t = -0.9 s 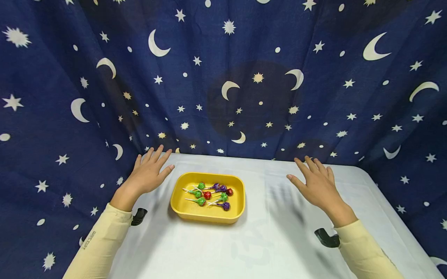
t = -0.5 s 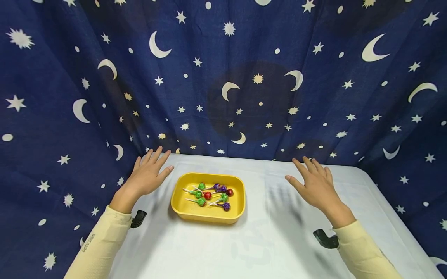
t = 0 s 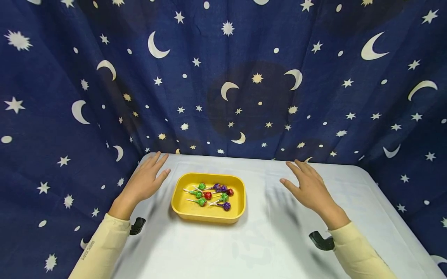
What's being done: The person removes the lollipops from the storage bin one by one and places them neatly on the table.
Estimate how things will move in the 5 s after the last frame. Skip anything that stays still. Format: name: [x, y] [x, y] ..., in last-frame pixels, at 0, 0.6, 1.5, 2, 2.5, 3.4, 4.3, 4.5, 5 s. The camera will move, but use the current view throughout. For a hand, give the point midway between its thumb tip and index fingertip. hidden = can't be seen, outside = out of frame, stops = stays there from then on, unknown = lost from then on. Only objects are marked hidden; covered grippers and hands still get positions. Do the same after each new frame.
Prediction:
purple lollipop: [226, 206] [226, 206] [226, 206] [226, 206] [226, 206] [226, 206] [226, 199] [227, 199] [233, 194]
left hand: [174, 162] [176, 170] [179, 176] [182, 179] [185, 180] stops
right hand: [292, 171] [278, 176] [256, 184] [246, 192] [236, 198] [234, 208] [233, 202] [234, 201] [239, 196]

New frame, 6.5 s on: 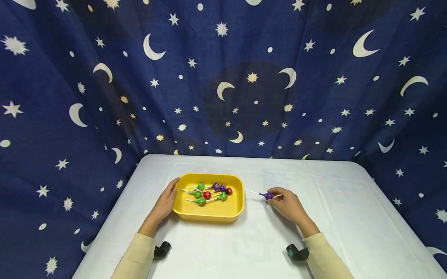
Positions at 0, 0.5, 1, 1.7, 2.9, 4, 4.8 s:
right hand: [276, 197] [280, 199] [281, 200] [280, 194] [247, 188] [229, 195] [229, 197]

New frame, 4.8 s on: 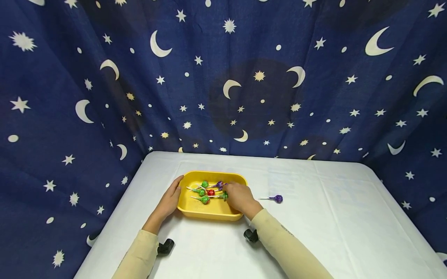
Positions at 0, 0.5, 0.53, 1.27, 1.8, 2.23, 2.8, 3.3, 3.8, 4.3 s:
green lollipop: [225, 196] [222, 194] [222, 194] [234, 189] [255, 190] [269, 197] [277, 204] [277, 207] [277, 208] hidden
right hand: [234, 196] [228, 196] [228, 195] [241, 190] [262, 192] [277, 198] [286, 206] [288, 207] [287, 204] [267, 195]

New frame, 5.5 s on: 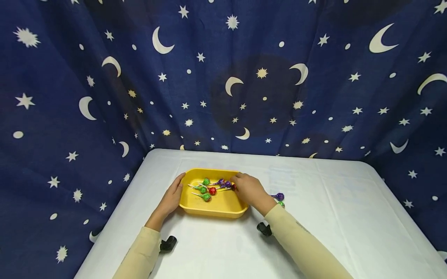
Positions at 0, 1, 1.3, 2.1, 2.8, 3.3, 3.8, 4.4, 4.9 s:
dark red lollipop: [233, 188] [229, 188] [231, 187] [240, 185] [262, 191] [276, 206] [281, 211] stops
right hand: [240, 186] [238, 187] [235, 189] [245, 188] [266, 193] [281, 206] [287, 213] [289, 215] [282, 204]

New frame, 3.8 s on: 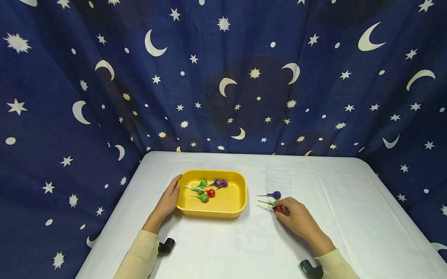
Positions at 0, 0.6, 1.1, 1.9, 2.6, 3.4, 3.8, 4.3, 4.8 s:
bright red lollipop: [210, 193] [210, 193] [210, 193] [210, 193] [210, 193] [210, 193] [209, 191] [218, 185] [237, 187]
right hand: [283, 211] [285, 212] [278, 202] [242, 190] [226, 190] [216, 192] [216, 193] [224, 187] [243, 189]

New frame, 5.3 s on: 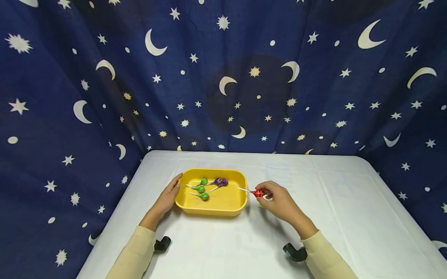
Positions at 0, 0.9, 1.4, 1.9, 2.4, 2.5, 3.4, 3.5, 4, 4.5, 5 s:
bright red lollipop: [258, 193] [280, 215] [280, 217] stops
right hand: [264, 195] [287, 217] [287, 219] [287, 215] [266, 203] [259, 200] [219, 193] [217, 192] [208, 197] stops

